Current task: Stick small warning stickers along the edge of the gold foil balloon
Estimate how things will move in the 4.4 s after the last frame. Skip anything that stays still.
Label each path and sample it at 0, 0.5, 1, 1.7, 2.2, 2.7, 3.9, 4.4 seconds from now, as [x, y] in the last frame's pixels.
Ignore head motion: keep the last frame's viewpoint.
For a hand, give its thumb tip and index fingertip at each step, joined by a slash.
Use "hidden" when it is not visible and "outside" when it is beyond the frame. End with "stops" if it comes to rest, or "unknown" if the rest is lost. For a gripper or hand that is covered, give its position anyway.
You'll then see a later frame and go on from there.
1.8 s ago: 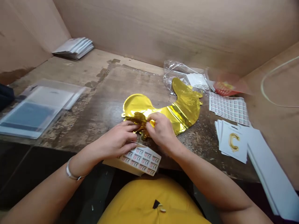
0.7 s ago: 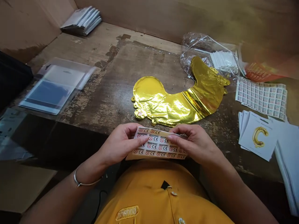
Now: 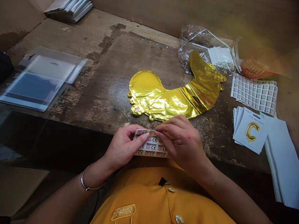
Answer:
sheet of CE warning stickers: [153, 144] [147, 144] [147, 142] [146, 141] [146, 141] [145, 143] [151, 143] [150, 142]
left hand: [152, 135]/[151, 138] [148, 131]/[147, 137] [139, 126]/[140, 126] [139, 126]/[140, 126] [139, 126]/[140, 126] [137, 125]/[139, 125] [147, 123]/[144, 126] [145, 122]/[144, 125]
right hand: [158, 130]/[155, 131] [157, 141]/[150, 138] [152, 101]/[153, 104] [144, 104]/[144, 108] [142, 104]/[148, 106] [145, 114]/[141, 110] [152, 113]/[150, 104] [171, 93]/[167, 94]

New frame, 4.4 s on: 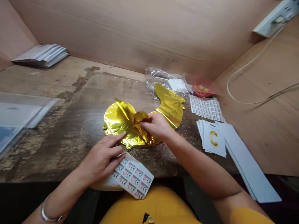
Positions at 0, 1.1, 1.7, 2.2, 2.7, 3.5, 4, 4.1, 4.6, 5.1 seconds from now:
sheet of CE warning stickers: [130, 175] [133, 174] [128, 176] [127, 177] [122, 179] [127, 174] [125, 179] stops
left hand: [123, 154]/[123, 156] [123, 163]/[121, 166] [121, 162]/[123, 164] [122, 164]/[125, 164] [123, 163]/[122, 165] [114, 168]/[119, 166] [115, 158]/[120, 154] [115, 158]/[120, 153] [115, 157]/[119, 154] [115, 157]/[120, 151]
right hand: [143, 121]/[141, 121] [139, 157]/[141, 160] [125, 158]/[124, 154] [125, 159]/[124, 160] [125, 168]/[120, 165] [134, 137]/[134, 138] [123, 133]/[124, 137] [122, 133]/[123, 138] [123, 134]/[123, 139] [122, 132]/[123, 135]

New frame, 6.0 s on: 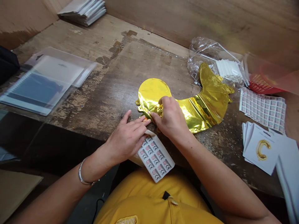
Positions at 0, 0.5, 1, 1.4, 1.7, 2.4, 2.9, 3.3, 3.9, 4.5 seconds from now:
gold foil letter balloon: [186, 113] [186, 113] [188, 111] [188, 112] [186, 114] [189, 112] [189, 108] [177, 114] [187, 115] [187, 115]
sheet of CE warning stickers: [154, 157] [151, 152] [151, 153] [152, 155] [149, 157] [154, 161] [155, 161] [153, 161] [167, 153] [173, 166]
left hand: [144, 135]/[150, 130] [140, 134]/[145, 133] [141, 133]/[141, 134] [146, 133]/[147, 134] [141, 134]/[141, 136] [153, 135]/[153, 135] [153, 135]/[153, 137] [151, 134]/[154, 137] [150, 141]/[149, 135] [144, 163]/[127, 137]
right hand: [154, 113]/[154, 109] [152, 123]/[151, 114] [154, 110]/[160, 118] [151, 120]/[152, 111] [152, 116]/[150, 120] [156, 101]/[160, 108] [177, 113]/[174, 116] [229, 91]/[231, 92] [206, 154]/[200, 148] [206, 161]/[198, 159]

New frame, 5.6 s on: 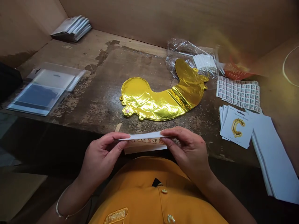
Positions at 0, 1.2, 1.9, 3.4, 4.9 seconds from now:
sheet of CE warning stickers: [145, 141] [140, 139] [140, 141] [130, 144] [133, 145]
left hand: [127, 139]/[127, 137] [125, 133]/[122, 136] [139, 133]/[139, 136] [141, 131]/[141, 135] [141, 133]/[142, 137]
right hand: [163, 138]/[160, 137] [161, 131]/[161, 133] [151, 135]/[149, 133] [149, 132]/[142, 128] [147, 130]/[145, 128]

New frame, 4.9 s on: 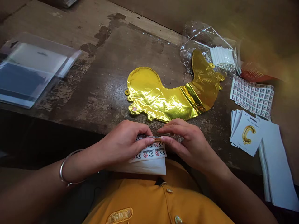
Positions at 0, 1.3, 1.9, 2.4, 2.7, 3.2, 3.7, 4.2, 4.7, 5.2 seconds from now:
sheet of CE warning stickers: [144, 154] [143, 155] [143, 156] [145, 153] [144, 156] [144, 157] [138, 163] [134, 143] [131, 134] [131, 134]
left hand: [153, 139]/[153, 143] [156, 142]/[154, 146] [153, 143]/[148, 146] [157, 140]/[155, 141] [157, 141]/[153, 145] [158, 141]/[153, 146] [157, 143]/[149, 147] [141, 131]/[138, 135] [134, 124]/[133, 126] [134, 124]/[133, 127]
right hand: [161, 137]/[158, 133] [166, 140]/[164, 139] [164, 138]/[163, 138] [164, 139]/[164, 143] [172, 135]/[168, 129] [167, 143]/[162, 143] [167, 148]/[157, 147] [162, 100]/[163, 102] [145, 101]/[145, 105] [143, 101]/[142, 106]

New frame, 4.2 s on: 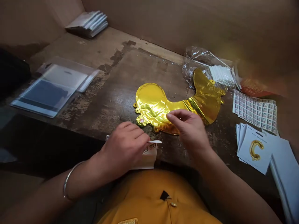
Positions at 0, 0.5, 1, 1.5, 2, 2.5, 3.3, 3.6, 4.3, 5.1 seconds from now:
sheet of CE warning stickers: [142, 153] [138, 143] [138, 144] [138, 144] [135, 144] [138, 142] [140, 147] [140, 145] [147, 157] [145, 159]
left hand: [148, 141]/[145, 145] [141, 134]/[140, 136] [141, 134]/[140, 137] [142, 134]/[141, 136] [134, 134]/[134, 136] [139, 131]/[137, 133] [150, 133]/[147, 135] [149, 132]/[144, 136] [154, 146]/[153, 147] [155, 147]/[151, 151]
right hand: [168, 113]/[169, 115] [151, 113]/[151, 117] [149, 113]/[149, 117] [153, 117]/[149, 113] [150, 120]/[148, 119] [151, 112]/[157, 118] [163, 121]/[159, 118] [216, 91]/[213, 94] [158, 148]/[158, 151] [159, 142]/[157, 142]

